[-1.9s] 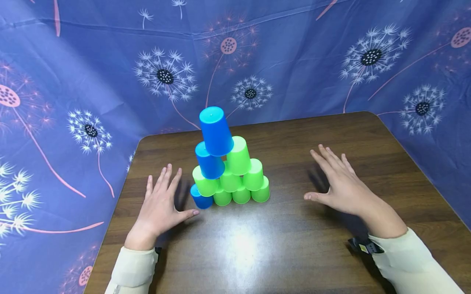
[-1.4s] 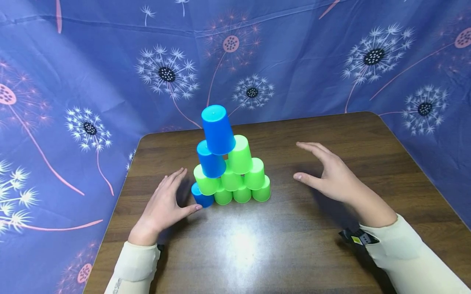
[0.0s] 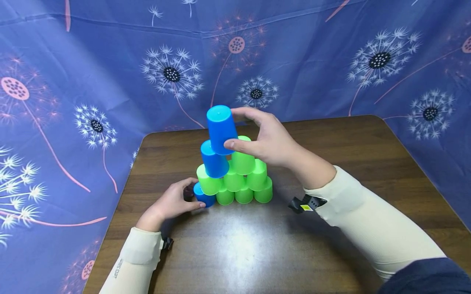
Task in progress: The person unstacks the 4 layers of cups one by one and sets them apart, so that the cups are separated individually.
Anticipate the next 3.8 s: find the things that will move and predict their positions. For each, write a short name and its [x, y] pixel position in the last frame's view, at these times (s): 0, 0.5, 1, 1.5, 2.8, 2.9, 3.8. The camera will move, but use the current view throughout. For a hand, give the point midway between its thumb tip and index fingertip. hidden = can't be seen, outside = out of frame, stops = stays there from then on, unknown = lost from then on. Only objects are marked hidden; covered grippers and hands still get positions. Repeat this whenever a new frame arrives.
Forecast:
blue plastic cup: [222, 129] [222, 129] [247, 109] [313, 107] [366, 131] [366, 131] [363, 126]
right hand: [230, 127] [226, 129] [252, 110] [319, 106] [377, 130] [377, 131] [377, 116]

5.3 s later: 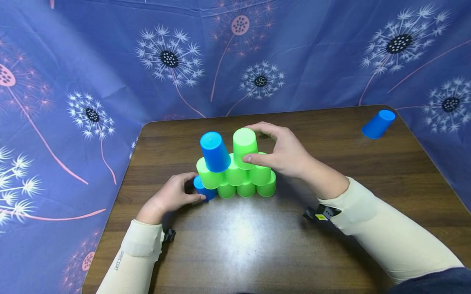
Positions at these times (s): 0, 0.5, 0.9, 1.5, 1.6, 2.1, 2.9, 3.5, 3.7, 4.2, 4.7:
green plastic cup: [245, 147] [252, 140] [277, 128] [313, 118] [322, 117] [369, 119] [396, 140] stops
right hand: [247, 146] [255, 138] [282, 125] [319, 113] [327, 111] [376, 115] [404, 138] [402, 141] [402, 140] [409, 112] [340, 103]

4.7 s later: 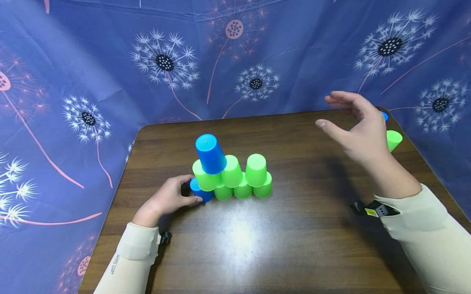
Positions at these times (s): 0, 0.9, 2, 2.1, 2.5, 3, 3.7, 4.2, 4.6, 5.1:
blue plastic cup: [210, 154] [210, 154] [209, 153] [210, 152] [229, 136] [280, 125] [330, 130] [340, 133] stops
right hand: [331, 106] [233, 139] [209, 150] [211, 148] [234, 132] [289, 120] [343, 126] [353, 128] stops

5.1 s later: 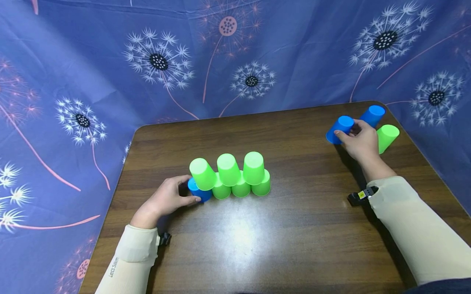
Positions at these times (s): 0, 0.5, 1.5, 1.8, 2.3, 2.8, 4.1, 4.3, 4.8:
green plastic cup: [253, 168] [253, 168] [253, 168] [253, 168] [253, 168] [254, 168] [303, 148] [314, 145] [342, 144]
right hand: [352, 124] [362, 112] [298, 136] [280, 147] [259, 161] [255, 164] [311, 141] [323, 139] [354, 136]

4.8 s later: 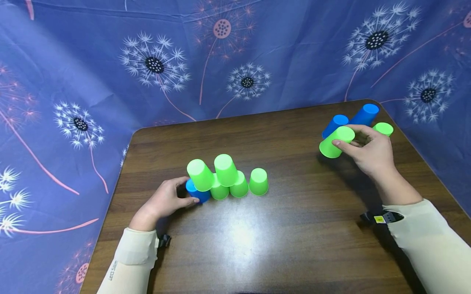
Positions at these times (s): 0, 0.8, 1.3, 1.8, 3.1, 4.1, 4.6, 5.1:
green plastic cup: [336, 142] [350, 146] stops
right hand: [348, 134] [362, 139] [362, 142] [365, 137] [264, 148] [230, 164] [224, 167] [231, 161]

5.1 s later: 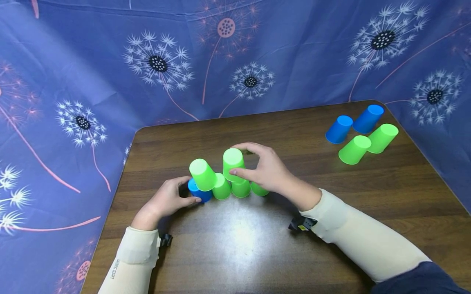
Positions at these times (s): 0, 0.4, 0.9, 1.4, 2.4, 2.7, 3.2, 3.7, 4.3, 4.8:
green plastic cup: [233, 165] [246, 156] [271, 147] [313, 139] [394, 140] [399, 143] [396, 152] [392, 158] [391, 158] [388, 159]
right hand: [234, 162] [251, 154] [279, 142] [324, 133] [411, 133] [417, 136] [414, 146] [408, 151] [407, 152] [422, 134]

